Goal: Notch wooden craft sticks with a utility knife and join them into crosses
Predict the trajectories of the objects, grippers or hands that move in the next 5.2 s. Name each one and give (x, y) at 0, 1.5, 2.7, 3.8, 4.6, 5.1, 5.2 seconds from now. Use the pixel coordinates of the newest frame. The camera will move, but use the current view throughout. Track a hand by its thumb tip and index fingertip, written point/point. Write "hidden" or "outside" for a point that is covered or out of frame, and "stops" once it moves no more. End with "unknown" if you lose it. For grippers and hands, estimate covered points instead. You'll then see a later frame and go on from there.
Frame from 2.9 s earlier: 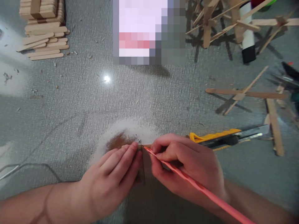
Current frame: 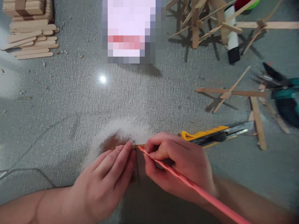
pink pencil: (192, 186) (192, 185) (192, 185) (192, 185) (200, 183) (208, 180) (210, 181)
small clear plastic ruler: (135, 170) (135, 171) (135, 170) (135, 170) (128, 170) (122, 164) (121, 164)
left hand: (127, 174)/(136, 157) (128, 173)/(136, 156) (128, 172)/(134, 159) (130, 173)/(133, 159) (125, 172)/(124, 153) (120, 167)/(118, 154) (119, 168)/(117, 155)

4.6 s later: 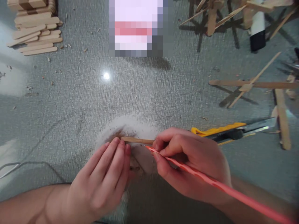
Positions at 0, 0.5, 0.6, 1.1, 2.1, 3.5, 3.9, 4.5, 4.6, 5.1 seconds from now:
pink pencil: (213, 182) (222, 179) (224, 180) (229, 181) (223, 180) (210, 175) (206, 176) (206, 175) stops
small clear plastic ruler: (134, 166) (127, 159) (126, 160) (123, 159) (138, 145) stops
left hand: (130, 167)/(129, 149) (125, 163)/(123, 150) (124, 164)/(122, 151) (123, 159)/(118, 155) (130, 156)/(134, 146) (132, 156)/(136, 149) (131, 156)/(135, 150) stops

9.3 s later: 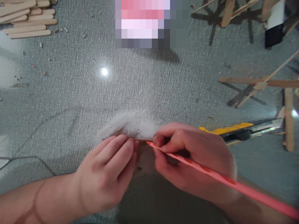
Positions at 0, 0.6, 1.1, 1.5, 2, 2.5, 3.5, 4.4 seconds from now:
left hand: (134, 157)/(136, 149) (134, 156)/(136, 150) (133, 155)/(136, 149) (133, 156)/(136, 149) (132, 158)/(136, 153) (132, 162)/(136, 157) (133, 159)/(136, 154) (134, 160)/(137, 152)

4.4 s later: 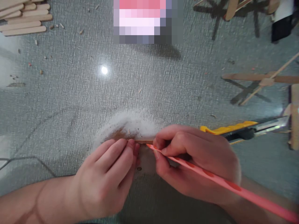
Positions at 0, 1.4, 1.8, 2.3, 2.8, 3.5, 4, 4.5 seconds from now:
pink pencil: (221, 181) (221, 183) (222, 183) (218, 180) (218, 179) (221, 176) (224, 173) (222, 176)

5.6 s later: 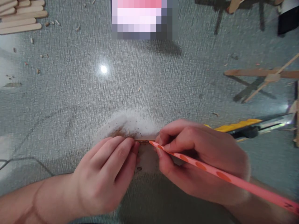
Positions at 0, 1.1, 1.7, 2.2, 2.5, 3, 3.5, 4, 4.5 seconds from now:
pink pencil: (224, 176) (222, 175) (221, 173) (221, 173) (221, 173) (231, 174) hidden hidden (157, 99)
wooden craft stick: (141, 141) (141, 142) (141, 141) (141, 141) (140, 141) (141, 142) (144, 145) (152, 149) (159, 155)
small clear plastic ruler: (141, 144) (141, 145) (141, 145) (141, 144) (141, 145) (140, 145) (119, 141) (116, 135) (108, 127)
left hand: (131, 158)/(135, 153) (132, 157)/(134, 151) (132, 156)/(135, 150) (132, 157)/(135, 150) (132, 157)/(134, 150) (131, 160)/(135, 152) (139, 177)/(141, 150) (141, 195)/(145, 151) (154, 190)/(155, 146)
right hand: (159, 145)/(173, 158) (157, 146)/(171, 158) (157, 145)/(171, 156) (156, 145)/(169, 155) (158, 144)/(170, 156) (159, 148)/(173, 156) (169, 160)/(184, 176) (211, 156)/(218, 171) (167, 105)/(172, 85)

